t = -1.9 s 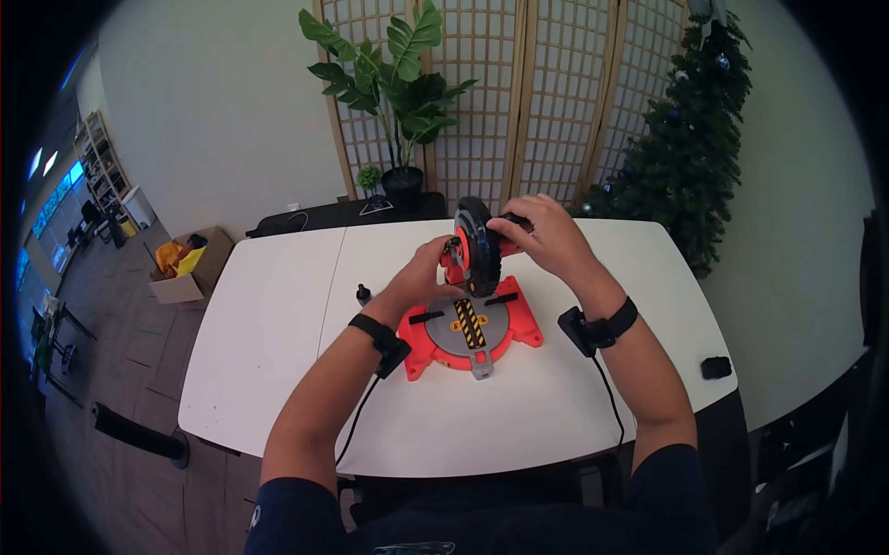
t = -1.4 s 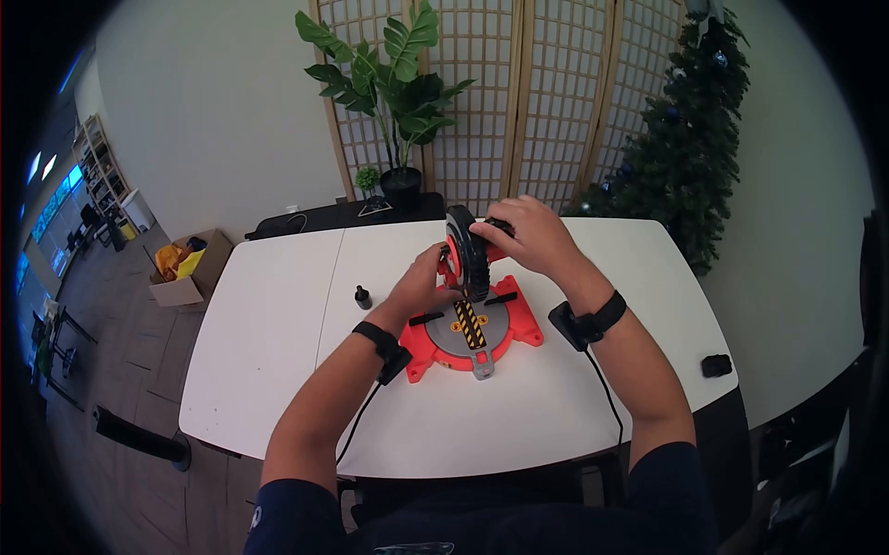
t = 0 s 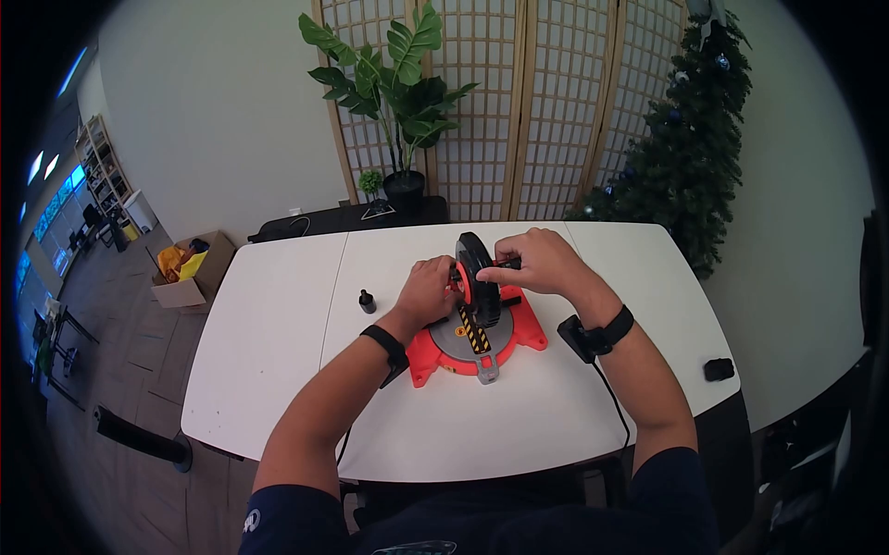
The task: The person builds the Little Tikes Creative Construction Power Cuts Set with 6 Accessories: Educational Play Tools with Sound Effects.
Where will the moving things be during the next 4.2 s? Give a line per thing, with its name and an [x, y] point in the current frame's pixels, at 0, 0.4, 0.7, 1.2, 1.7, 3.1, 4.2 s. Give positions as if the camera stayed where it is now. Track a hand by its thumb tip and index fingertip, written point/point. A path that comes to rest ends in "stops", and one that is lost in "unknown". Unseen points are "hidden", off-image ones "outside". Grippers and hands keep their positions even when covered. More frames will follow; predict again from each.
black and orange toy saw head with handle: [476, 277] [478, 277] [480, 278] [479, 278] [478, 281] [490, 314] [473, 279]
left hand: [456, 291]/[453, 266] [459, 294]/[450, 269] [453, 296]/[444, 266] [462, 306]/[469, 273] [460, 301]/[464, 278] [437, 316]/[443, 261] [423, 363]/[431, 298]
right hand: [478, 278]/[514, 271] [486, 273]/[515, 270] [493, 275]/[515, 266] [492, 272]/[513, 263] [494, 276]/[515, 267] [522, 315]/[533, 326] [534, 282]/[532, 264]

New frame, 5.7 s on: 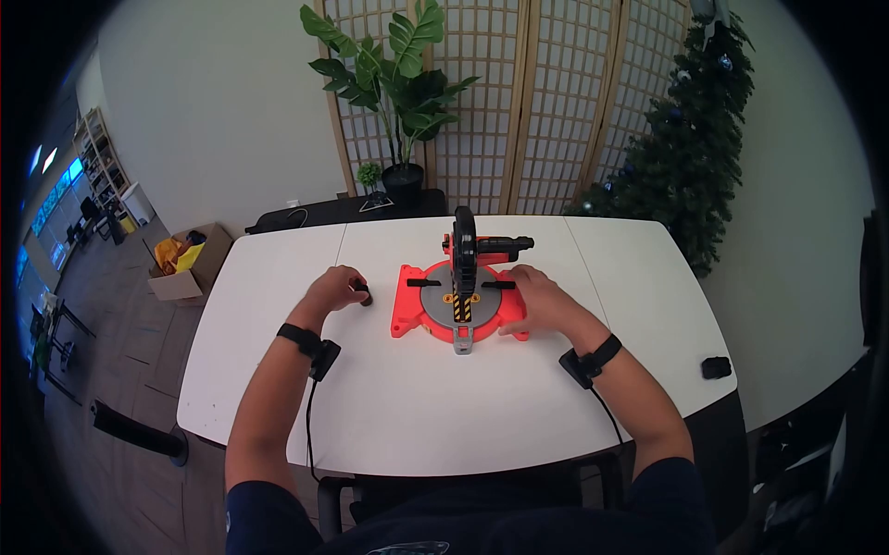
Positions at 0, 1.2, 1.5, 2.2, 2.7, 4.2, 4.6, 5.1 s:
small black screw knob: [363, 294] [504, 334] [503, 342] [502, 338] [510, 314] [510, 330] stops
left hand: [364, 296]/[363, 283] [421, 316]/[419, 270] [429, 323]/[432, 268] unknown
right hand: [506, 325]/[510, 273] [507, 343]/[504, 325] [506, 351]/[503, 335] [509, 350]/[501, 331] [512, 327]/[511, 311] [506, 338]/[514, 320] [503, 342]/[516, 324] [495, 332]/[507, 327]

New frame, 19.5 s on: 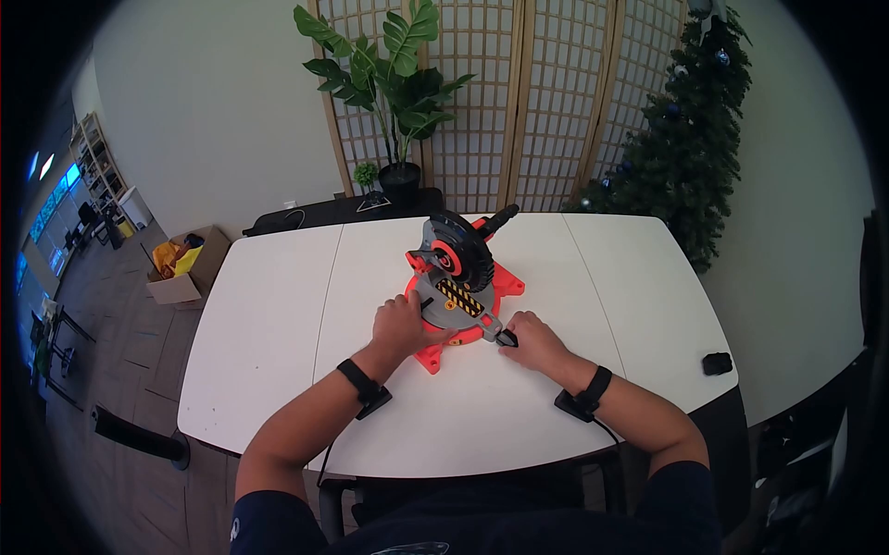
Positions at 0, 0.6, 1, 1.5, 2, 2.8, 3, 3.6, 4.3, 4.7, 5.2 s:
orange toy miter saw base with gray turntable: [456, 297] [456, 297] [456, 298] [467, 312] [470, 320] stops
black and orange toy saw head with handle: [458, 250] [458, 250] [458, 250] [475, 262] [476, 272] stops
small black screw knob: [507, 339] [509, 337] [507, 344] [493, 372] [483, 384] stops
left hand: [453, 334]/[407, 301] [452, 339]/[407, 302] [442, 348]/[406, 299] [432, 349]/[427, 285] [424, 353]/[433, 290] [427, 353]/[419, 284] [425, 353]/[419, 284] [411, 336]/[396, 286] [286, 346]/[282, 346] [235, 367]/[233, 368] [227, 382]/[227, 381]
right hand: [504, 336]/[513, 320] [500, 344]/[513, 331] [502, 332]/[520, 311] [525, 330]/[520, 276] [527, 342]/[514, 282] [523, 347]/[513, 285] [524, 347]/[513, 285] [533, 332]/[532, 293] [641, 327]/[650, 323] [691, 351]/[697, 341] [711, 382]/[722, 343]

